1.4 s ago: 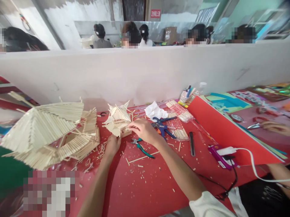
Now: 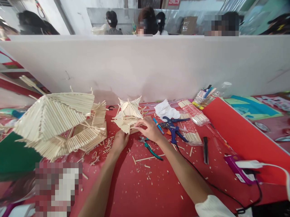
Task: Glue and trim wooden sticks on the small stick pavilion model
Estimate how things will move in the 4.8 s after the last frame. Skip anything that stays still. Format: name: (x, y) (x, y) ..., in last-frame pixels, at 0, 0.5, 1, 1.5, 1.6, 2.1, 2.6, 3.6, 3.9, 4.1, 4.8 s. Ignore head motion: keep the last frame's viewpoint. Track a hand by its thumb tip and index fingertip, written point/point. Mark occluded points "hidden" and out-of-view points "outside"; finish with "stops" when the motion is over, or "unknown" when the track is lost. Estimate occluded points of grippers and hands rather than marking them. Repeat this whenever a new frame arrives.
long wooden stick: (150, 158) (150, 158) (150, 158) (150, 158) (150, 158) (150, 158) (136, 146) (150, 127) (151, 126) (152, 126) (154, 125)
left hand: (129, 131)/(131, 128) (129, 132)/(131, 128) (129, 132)/(131, 129) (117, 147)/(122, 142) (118, 149)/(123, 146) (140, 161)/(140, 162) (124, 155)/(124, 154) (145, 127)/(142, 125) (145, 124)/(142, 126) stops
right hand: (135, 127)/(136, 127) (134, 127)/(136, 127) (137, 127)/(138, 127) (152, 136)/(150, 136) (151, 136)/(148, 137) (154, 132)/(151, 131) (160, 136)/(156, 132) (162, 128)/(166, 133) (164, 127)/(166, 131) (164, 127)/(165, 131) (166, 126)/(165, 129)

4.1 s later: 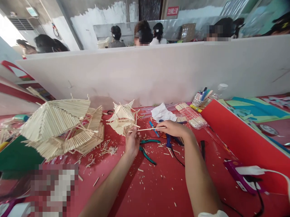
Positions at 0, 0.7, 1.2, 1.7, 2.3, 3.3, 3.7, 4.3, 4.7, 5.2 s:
long wooden stick: (147, 130) (149, 128) (147, 131) (145, 132) (142, 128) (146, 154) (126, 168) (120, 168) (120, 168) (122, 168)
green-handled cutting pliers: (146, 148) (146, 148) (146, 148) (146, 148) (146, 148) (146, 148) (146, 148) (139, 148) (135, 156) (141, 154)
left hand: (137, 127)/(135, 128) (137, 126)/(135, 127) (140, 131)/(138, 132) (138, 130)/(138, 133) (135, 129)/(137, 129) (143, 139)/(143, 145) (128, 154)/(127, 159) (122, 150)/(126, 151) (124, 151)/(128, 151) (127, 152)/(130, 152)
right hand: (156, 130)/(158, 134) (157, 129)/(157, 131) (158, 128)/(159, 132) (157, 127)/(157, 131) (153, 126)/(152, 129) (168, 130)/(167, 128) (141, 157)/(144, 138) (142, 150)/(139, 148) (140, 149)/(138, 152) (149, 141)/(147, 143)

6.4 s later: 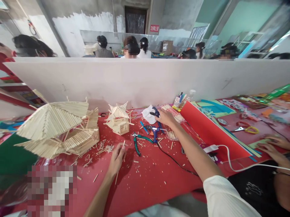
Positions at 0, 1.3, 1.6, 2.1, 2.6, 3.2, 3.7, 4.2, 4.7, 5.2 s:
long wooden stick: (120, 163) (125, 158) (127, 152) (123, 149) (120, 149) (119, 157) (118, 157) (118, 150) (114, 148) (112, 150)
large dark blue cutter: (158, 114) (139, 140) (137, 138) (136, 141) (140, 137) (135, 145) (134, 145) (131, 151) stops
left hand: (125, 146)/(127, 147) (134, 146)/(134, 147) (132, 142)/(134, 144) (125, 141)/(128, 139) (125, 141)/(128, 139) (125, 141)/(129, 141) (125, 142)/(127, 144) (124, 142)/(123, 147) (119, 142)/(120, 145) (117, 140)/(120, 138)
right hand: (156, 116)/(157, 112) (141, 137)/(135, 139) (140, 139)/(128, 141) (135, 143)/(130, 140) (140, 137)/(132, 140) (133, 146)/(135, 152) (132, 150)/(132, 146) (130, 153)/(131, 149) (135, 160)/(124, 153) (128, 157)/(126, 151)

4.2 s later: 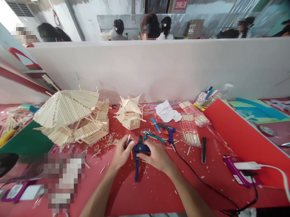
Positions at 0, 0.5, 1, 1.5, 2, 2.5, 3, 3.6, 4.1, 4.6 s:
long wooden stick: (126, 147) (122, 145) (119, 146) (125, 159) (125, 158) (125, 156) (124, 157) (122, 162) (115, 164) (121, 160)
large dark blue cutter: (140, 151) (140, 155) (140, 153) (142, 148) (141, 147) (141, 146) (140, 146) (136, 146) (127, 143) (140, 143)
left hand: (132, 140)/(132, 144) (127, 139)/(129, 142) (125, 137)/(129, 134) (133, 139)/(133, 145) (132, 139)/(133, 145) (132, 140)/(133, 145) (132, 140)/(132, 145) (129, 141)/(130, 147) (122, 141)/(121, 148) (120, 140)/(119, 134)
right hand: (139, 153)/(140, 147) (143, 164)/(132, 152) (136, 157)/(135, 150) (138, 150)/(136, 148) (138, 150)/(133, 143) (138, 149)/(133, 143) (138, 149)/(133, 145) (137, 148)/(136, 151) (128, 144)/(130, 153) (139, 144)/(142, 149)

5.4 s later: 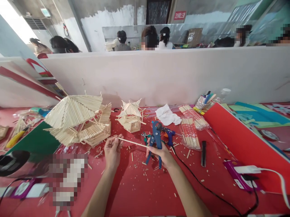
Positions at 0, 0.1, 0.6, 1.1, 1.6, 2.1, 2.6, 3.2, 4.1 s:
long wooden stick: (134, 143) (137, 141) (150, 137) (148, 128) (150, 131) (151, 131) (151, 132) (156, 130) (148, 123)
large dark blue cutter: (156, 139) (163, 137) (170, 135) (169, 133) (167, 133) (168, 132) (168, 130) (171, 130) (163, 124)
left hand: (118, 139)/(116, 138) (121, 139)/(120, 139) (135, 139)/(134, 140) (131, 132)/(130, 133) (134, 134)/(134, 136) (135, 134)/(134, 136) (138, 141)/(136, 141) (132, 133)/(133, 136) (140, 123)/(143, 130)
right hand: (149, 147)/(148, 142) (153, 142)/(153, 139) (159, 133)/(163, 131) (160, 129)/(162, 129) (155, 129)/(158, 130) (157, 129)/(160, 129) (157, 129)/(160, 128) (161, 128)/(164, 128) (153, 121)/(157, 122)

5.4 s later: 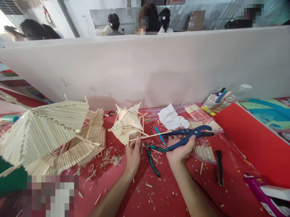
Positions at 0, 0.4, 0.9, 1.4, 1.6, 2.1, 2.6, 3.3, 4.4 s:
large dark blue cutter: (191, 135) (204, 121) (179, 132) (182, 134) stops
slim light blue craft knife: (160, 136) (160, 136) (160, 136) (160, 136) (155, 141) (157, 140) (153, 148) (158, 142) (158, 148)
right hand: (194, 135)/(183, 130) (199, 123)/(196, 120) (175, 132)/(181, 126) (162, 143)/(164, 143) (160, 144)/(162, 144) (162, 140)/(162, 147) (160, 146)/(158, 146) (161, 145)/(157, 137) (160, 145)/(156, 147)

